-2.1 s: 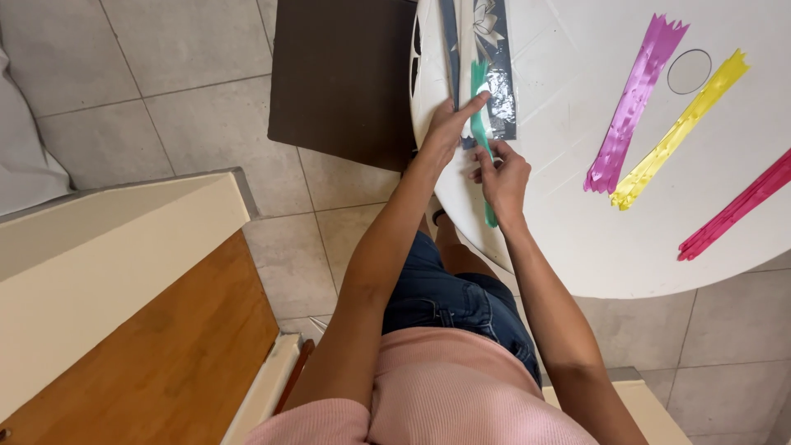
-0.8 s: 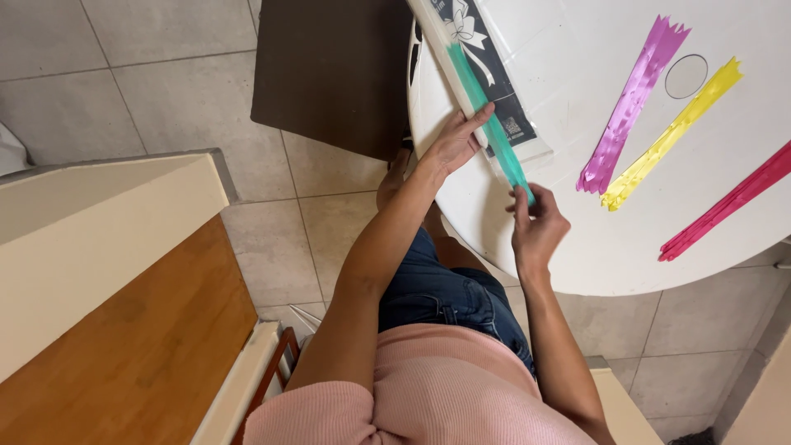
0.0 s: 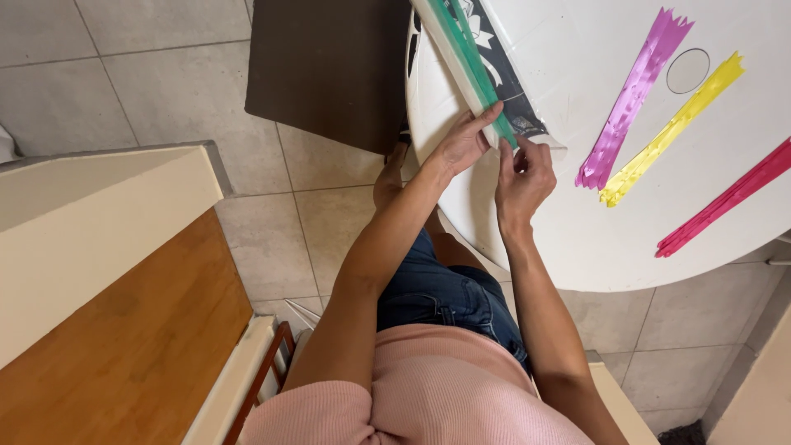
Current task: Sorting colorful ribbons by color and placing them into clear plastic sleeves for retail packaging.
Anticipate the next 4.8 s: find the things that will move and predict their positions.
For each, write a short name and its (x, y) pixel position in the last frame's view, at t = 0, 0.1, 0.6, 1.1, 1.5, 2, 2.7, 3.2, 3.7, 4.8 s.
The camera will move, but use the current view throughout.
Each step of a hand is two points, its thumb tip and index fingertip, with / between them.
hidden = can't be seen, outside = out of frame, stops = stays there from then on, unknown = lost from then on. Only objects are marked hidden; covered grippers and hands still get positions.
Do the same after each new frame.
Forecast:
clear plastic sleeve with dark printed card: (477, 56) (478, 55) (482, 57) (468, 73) (467, 67) (467, 67) (467, 67) (471, 63) (490, 71) (494, 82)
bunch of teal ribbons: (472, 64) (471, 61) (474, 63) (473, 84) (469, 71) (469, 71) (469, 71) (470, 68) (481, 81) (488, 89)
bunch of purple ribbons: (633, 99) (633, 99) (633, 99) (654, 96) (638, 106) (606, 163) (624, 119) (626, 118) (634, 150) (633, 285)
left hand: (498, 108)/(506, 101) (499, 110)/(506, 102) (506, 102)/(512, 94) (485, 119)/(484, 139) (471, 133)/(438, 122) (563, 191)/(598, 175) (578, 161)/(591, 146) (497, 71)/(510, 83) (512, 71)/(519, 89) (586, 269)/(588, 254)
right hand: (505, 139)/(512, 139) (502, 134)/(510, 133) (512, 142)/(532, 132) (601, 163)/(621, 164) (603, 136)/(628, 139) (583, 206)/(596, 198) (597, 135)/(606, 132) (608, 144)/(611, 140) (618, 170)/(625, 166) (593, 266)/(600, 257)

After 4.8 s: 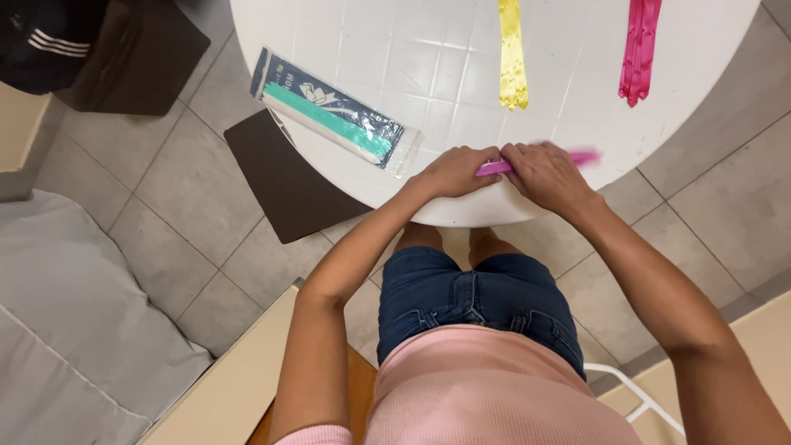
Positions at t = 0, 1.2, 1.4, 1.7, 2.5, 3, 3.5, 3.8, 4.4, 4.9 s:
bunch of purple ribbons: (534, 163) (511, 170) (518, 155) (519, 145) (522, 139) (529, 142) (536, 141) (541, 133) (525, 142) (525, 144)
left hand: (496, 180)/(497, 167) (522, 175)/(516, 166) (517, 161)/(509, 157) (505, 152)/(489, 109) (415, 115)/(435, 101) (418, 115)/(441, 105) (429, 116)/(453, 107) (471, 111)/(472, 101) (511, 146)/(514, 137) (513, 147)/(515, 137)
right hand: (509, 173)/(509, 161) (531, 187)/(528, 164) (527, 159)/(529, 149) (524, 145)/(526, 141) (531, 141)/(532, 135) (536, 147)/(538, 131) (536, 146)/(539, 134) (533, 143)/(535, 134) (571, 153)/(630, 124) (576, 165)/(619, 138)

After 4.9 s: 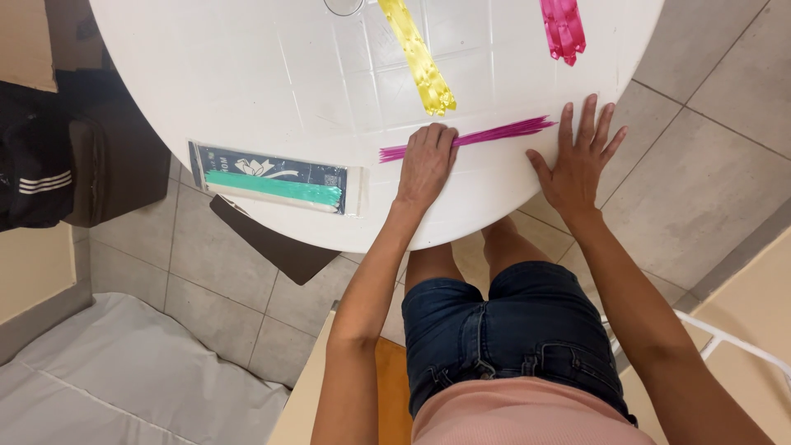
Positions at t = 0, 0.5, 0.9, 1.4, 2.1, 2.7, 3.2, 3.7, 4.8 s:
clear plastic sleeve with dark printed card: (272, 177) (272, 177) (272, 177) (272, 177) (261, 185) (264, 181) (253, 190) (262, 196) (267, 193)
bunch of purple ribbons: (466, 140) (460, 138) (457, 140) (458, 135) (401, 189) (402, 183) (379, 180) (342, 190) (303, 187)
left hand: (455, 147)/(453, 137) (455, 144)/(453, 132) (455, 144)/(453, 134) (455, 139)/(454, 136) (332, 216)/(313, 213) (336, 198)/(325, 196) (326, 204)/(322, 204) (330, 212)/(325, 210) (326, 205)/(297, 188)
right hand: (525, 148)/(564, 101) (520, 144)/(540, 102) (518, 144)/(542, 102) (457, 139)/(457, 130) (414, 190)/(412, 187) (416, 180)/(414, 178) (394, 183)/(390, 177) (363, 205)/(364, 199) (324, 199)/(326, 193)

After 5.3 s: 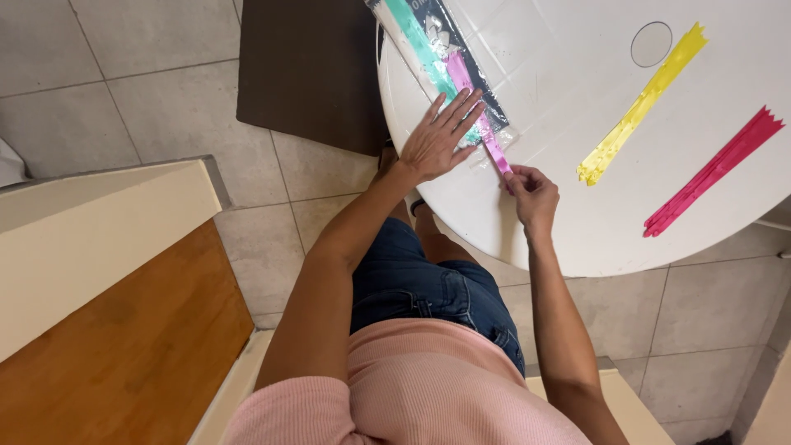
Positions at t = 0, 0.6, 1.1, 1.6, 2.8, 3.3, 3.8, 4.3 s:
clear plastic sleeve with dark printed card: (441, 64) (429, 58) (434, 63) (428, 48) outside (460, 4) stops
bunch of teal ribbons: (430, 64) (430, 64) (430, 64) (430, 64) outside (461, 6) stops
bunch of purple ribbons: (481, 120) (456, 78) (456, 73) (441, 51) outside outside stops
bunch of yellow ribbons: (643, 105) (643, 105) (643, 105) (643, 105) (634, 116) (582, 187) (555, 191) (539, 197)
left hand: (478, 144)/(487, 104) (474, 141)/(485, 102) (470, 136)/(482, 100) (467, 135)/(491, 112) (567, 51)/(570, 22) (568, 137)/(626, 85) (543, 137)/(586, 130) (521, 169)/(543, 171)
right hand: (505, 173)/(509, 169) (489, 131)/(494, 124) (496, 141)/(501, 134) (480, 123)/(488, 118) (632, 120)/(641, 124) (581, 198)/(594, 193) (560, 193)/(568, 190) (546, 206)/(558, 200)

